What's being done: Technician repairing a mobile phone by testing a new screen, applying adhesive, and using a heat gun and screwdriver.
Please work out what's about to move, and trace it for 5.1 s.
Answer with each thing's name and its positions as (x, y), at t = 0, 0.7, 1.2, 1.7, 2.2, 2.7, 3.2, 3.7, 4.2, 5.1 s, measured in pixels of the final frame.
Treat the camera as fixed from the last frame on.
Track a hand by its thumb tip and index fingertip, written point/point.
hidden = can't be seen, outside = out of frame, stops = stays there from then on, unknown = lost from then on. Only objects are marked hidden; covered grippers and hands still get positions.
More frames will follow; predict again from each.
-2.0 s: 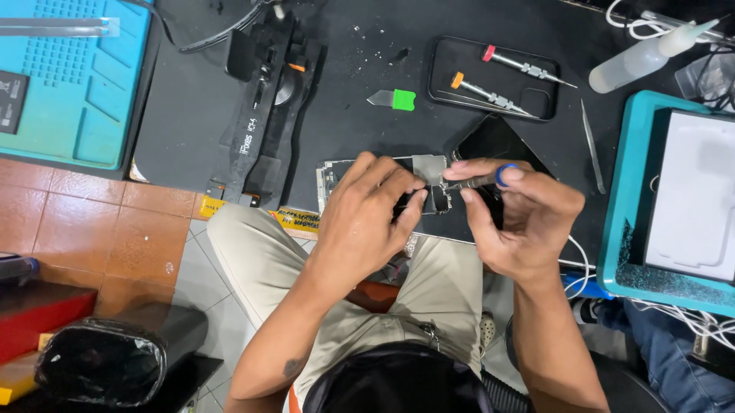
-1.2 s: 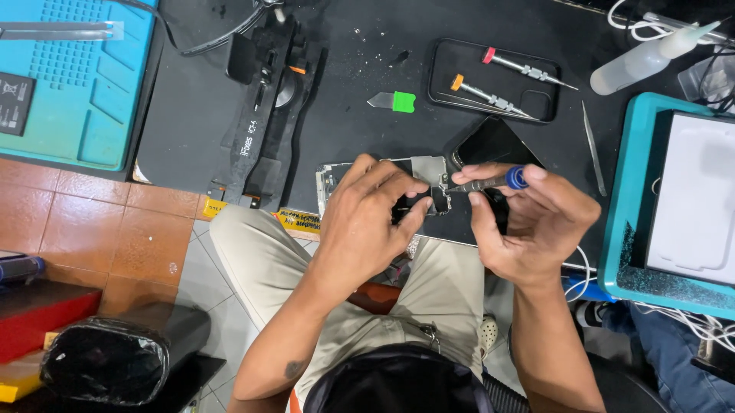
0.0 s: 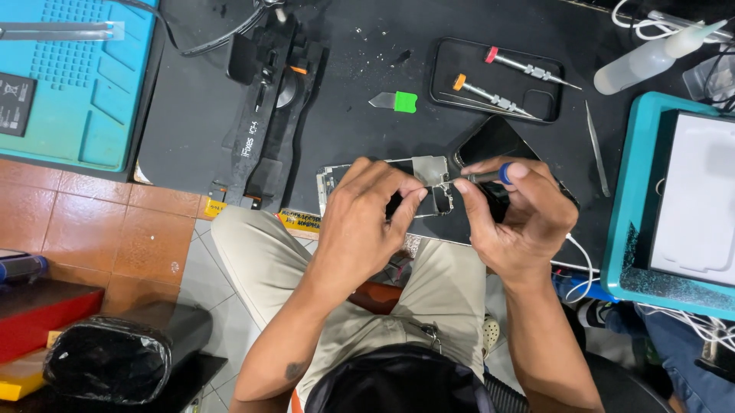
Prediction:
blue-capped screwdriver: (482, 178) (470, 178) (475, 172) (474, 173) (476, 171) (499, 173) (520, 180) (528, 184) (524, 192) (562, 200)
black screen opener clamp: (268, 115) (268, 115) (268, 115) (268, 115) (268, 115) (268, 115) (268, 115) (268, 115) (259, 140) outside
left hand: (420, 191)/(417, 192) (360, 111)/(354, 123) (333, 109)/(355, 80) (430, 192)/(434, 186) (424, 190)/(428, 184) (420, 180)/(420, 189) (320, 106)/(337, 106) (286, 176)/(212, 134) (275, 211)/(218, 188) (47, 193)/outside
right hand: (460, 180)/(518, 180) (461, 183)/(494, 173) (466, 181)/(504, 165) (465, 184)/(501, 165) (468, 178)/(511, 160) (478, 171)/(555, 172) (499, 178)/(569, 185) (505, 182)/(579, 188) (504, 189)/(576, 198) (532, 202)/(617, 208)

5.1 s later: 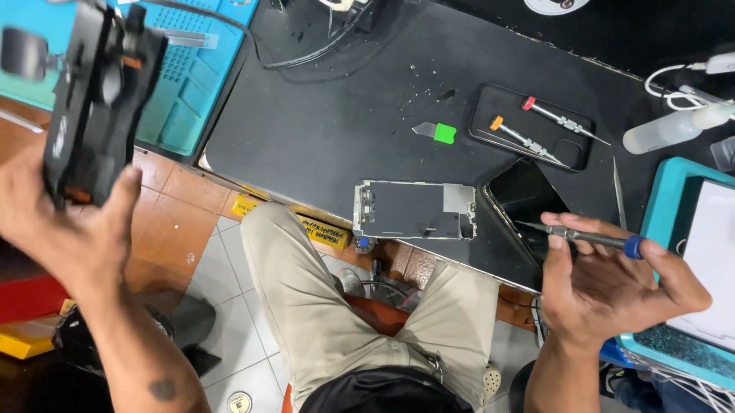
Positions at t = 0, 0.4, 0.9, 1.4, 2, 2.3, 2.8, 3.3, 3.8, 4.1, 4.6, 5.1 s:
blue-capped screwdriver: (586, 236) (538, 199) (517, 194) (511, 189) (505, 191) (506, 193) (506, 195) (510, 195) (529, 207) (580, 212) (572, 252) (602, 279)
black screen opener clamp: (101, 103) (147, 52) (153, 54) stops
black smartphone: (531, 206) (531, 206) (531, 206) (531, 206) (531, 206) (531, 206) (531, 206) (531, 206) (531, 206) (531, 206) (542, 214) (593, 241)
left hand: (136, 164)/(62, 145) (175, 102)/(99, 75) (360, 231)/(341, 188) (383, 229)/(374, 205) (378, 221)/(375, 198) (379, 217)/(377, 194) (379, 217)/(377, 194) (386, 212)/(387, 199) (469, 213)/(460, 202) (427, 169)/(426, 170) (370, 95)/(382, 87) (372, 103)/(381, 88)
right hand: (556, 236)/(636, 247) (523, 196)/(594, 205) (493, 196)/(557, 195) (490, 191)/(548, 187) (492, 193)/(539, 183) (503, 200)/(544, 185) (487, 207)/(546, 189) (498, 201)/(546, 188) (507, 206)/(588, 203) (555, 207)/(643, 213) (513, 251)/(591, 189) (561, 261)/(634, 248)

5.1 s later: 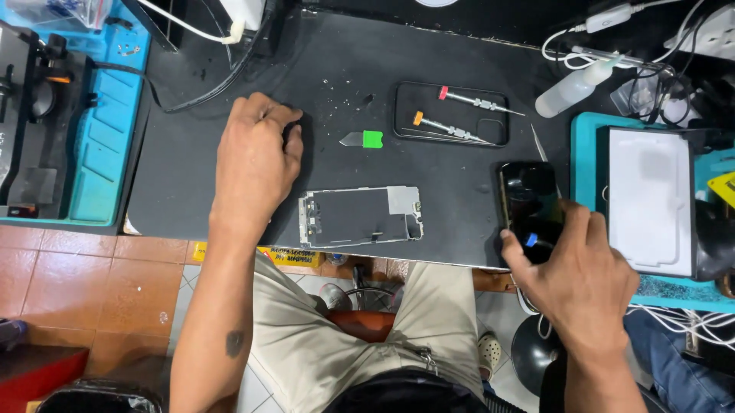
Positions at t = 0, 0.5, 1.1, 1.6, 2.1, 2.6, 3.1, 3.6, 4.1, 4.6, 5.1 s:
blue-capped screwdriver: (547, 244) (557, 228) (471, 68) (479, 80) stops
left hand: (291, 129)/(296, 111) (326, 214)/(321, 192) (344, 253)/(334, 192) (351, 239)/(340, 185) (353, 242)/(341, 186) (350, 247)/(339, 193) (348, 249)/(337, 193) stops
right hand: (507, 237)/(565, 209) (511, 235)/(566, 194) (483, 70)/(463, 70) (715, 134)/(674, 150) unknown

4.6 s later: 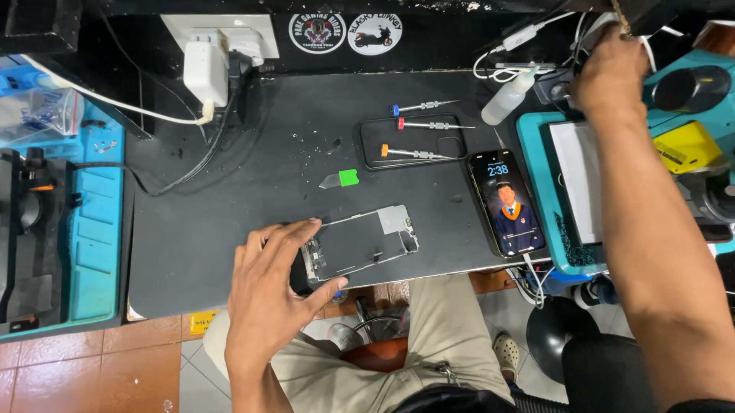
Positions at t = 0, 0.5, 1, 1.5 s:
right hand: (585, 86)/(607, 45) (592, 96)/(622, 37) (597, 59)/(606, 35) (628, 46)/(631, 40)

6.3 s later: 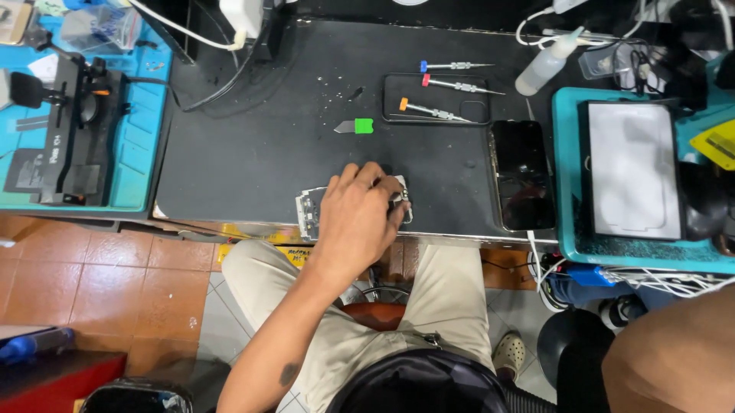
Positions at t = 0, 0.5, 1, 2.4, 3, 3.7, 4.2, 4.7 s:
phone screen assembly: (354, 208) (354, 208) (354, 208) (369, 245) (371, 252) stops
grey heat gun: hidden hidden (596, 248) (535, 275) (520, 271) (513, 278) (526, 265) (515, 282)
small metal bracket: (397, 197) (352, 160) (300, 118) (286, 122) stops
left hand: (402, 207)/(396, 194) (351, 174)/(352, 173) (315, 129)/(306, 123) (369, 315)/(375, 231) (369, 325)/(375, 230) (367, 328)/(374, 234) stops

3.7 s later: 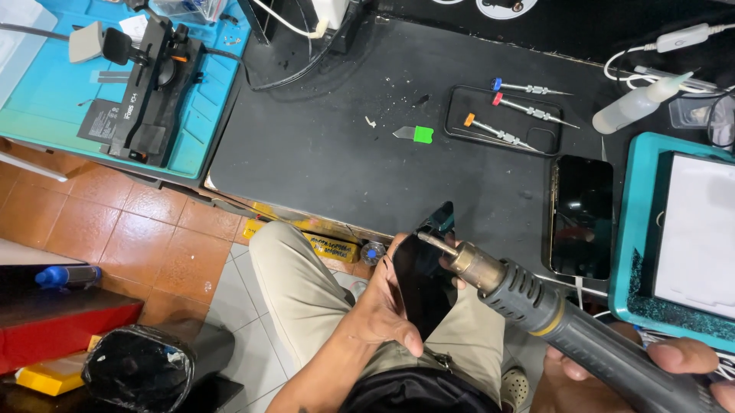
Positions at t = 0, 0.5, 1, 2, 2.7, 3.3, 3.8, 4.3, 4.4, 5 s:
grey heat gun: (563, 325) (579, 314) (567, 331) (565, 328) (584, 321) (571, 337) (588, 327) (576, 341) (573, 343) (591, 331)
left hand: (412, 348)/(431, 251) (411, 354)/(430, 254) (412, 354)/(433, 256) (410, 356)/(428, 262) (407, 363)/(428, 258) (406, 360)/(426, 261) (402, 367)/(427, 262) (406, 366)/(432, 263) (406, 364)/(430, 264) (401, 368)/(428, 261)
right hand: outside/(709, 372) outside/(716, 371) outside/(701, 383) outside/(685, 380) (671, 369)/(643, 345) (662, 352)/(579, 364) (681, 375)/(651, 348) (550, 306)/(506, 307) (444, 260)/(441, 255) (670, 387)/(658, 340)

